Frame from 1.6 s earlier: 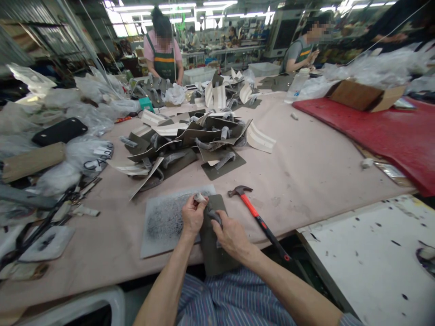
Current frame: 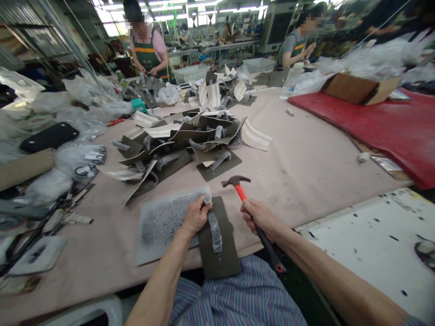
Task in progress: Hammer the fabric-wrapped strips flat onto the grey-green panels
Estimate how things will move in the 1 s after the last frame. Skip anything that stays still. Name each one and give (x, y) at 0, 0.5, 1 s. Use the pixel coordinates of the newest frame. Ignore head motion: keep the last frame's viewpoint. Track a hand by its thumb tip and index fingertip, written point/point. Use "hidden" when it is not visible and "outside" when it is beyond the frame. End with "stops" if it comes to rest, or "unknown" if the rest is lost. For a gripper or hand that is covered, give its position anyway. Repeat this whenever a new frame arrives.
red and black claw hammer: (251, 216) (260, 188) (249, 212)
right hand: (244, 201)/(244, 210) (246, 193)/(247, 200) (244, 208)/(247, 211)

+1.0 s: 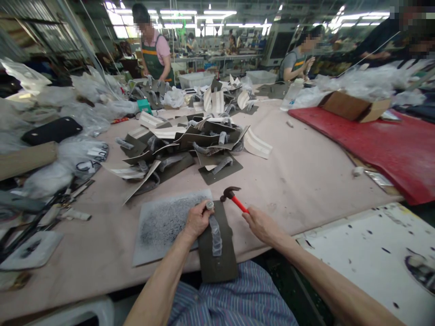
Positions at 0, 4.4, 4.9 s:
left hand: (211, 210)/(214, 208) (189, 213)/(189, 213) unknown
right hand: (245, 213)/(248, 216) (142, 196)/(141, 185) (146, 175)/(146, 170)

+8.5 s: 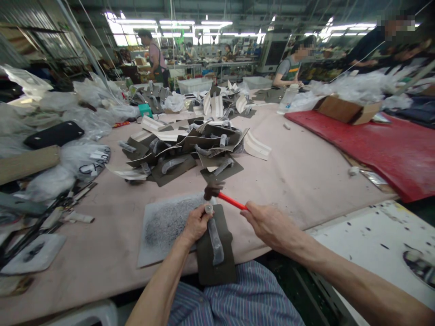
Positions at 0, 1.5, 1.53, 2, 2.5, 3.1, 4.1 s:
red and black claw hammer: (250, 212) (260, 223) (260, 223) (260, 223) (261, 222) (261, 226) (259, 223)
small metal punch tool: (209, 209) (170, 187) (176, 190) (207, 207) (210, 207) (214, 208) (217, 212)
grey-green panel with wrapped handle: (215, 245) (226, 240) (224, 242) (222, 245) stops
left hand: (211, 213)/(213, 212) (180, 188)/(172, 184) (185, 191)/(178, 187) (214, 209)/(210, 205) (217, 209)/(214, 206) (218, 213)/(218, 210) (218, 215)/(220, 214)
right hand: (243, 212)/(250, 218) (220, 219)/(224, 213) (219, 220)/(223, 214) (215, 234)/(218, 218) (259, 224)/(263, 217) (255, 226)/(256, 224) (257, 217)/(262, 226)

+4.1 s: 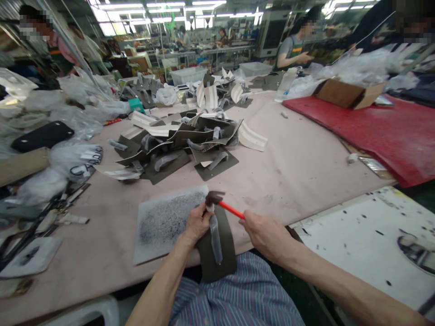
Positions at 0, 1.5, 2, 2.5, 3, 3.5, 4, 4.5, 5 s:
red and black claw hammer: (247, 219) (255, 214) stops
small metal punch tool: (210, 208) (184, 209) (184, 208) (183, 207) (183, 207) (178, 207) (198, 198) (201, 201) (202, 202)
grey-green panel with wrapped handle: (217, 163) (217, 163) (217, 163) (217, 163) (215, 165) (211, 226) (211, 235) stops
left hand: (211, 211)/(214, 209) (190, 211)/(189, 206) (190, 213)/(191, 210) (189, 209)/(189, 206) (189, 208)/(188, 205) (185, 206)/(183, 204) (205, 200)/(202, 196) (208, 204)/(205, 200) (208, 205)/(206, 201)

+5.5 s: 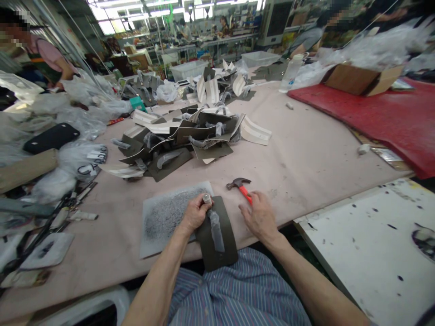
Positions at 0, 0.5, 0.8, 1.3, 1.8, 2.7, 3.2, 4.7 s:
red and black claw hammer: (257, 209) (252, 196) (244, 201) (249, 205) (260, 214) (260, 214) (258, 211) (243, 198)
small metal punch tool: (206, 199) (207, 203) (208, 203) (208, 203) (206, 202) (198, 194) (200, 194) (204, 197)
left hand: (211, 204)/(212, 202) (210, 205)/(212, 203) (210, 206)/(213, 205) (210, 206)/(213, 205) (211, 205)/(211, 201) (203, 195)/(202, 191) (205, 195)/(203, 192) (207, 201)/(210, 198)
right hand: (242, 207)/(245, 199) (247, 195)/(246, 204) (235, 202)/(244, 210) (245, 205)/(249, 212) (219, 236)/(210, 235) (212, 220)/(215, 211) (253, 208)/(257, 208) (238, 200)/(242, 204)

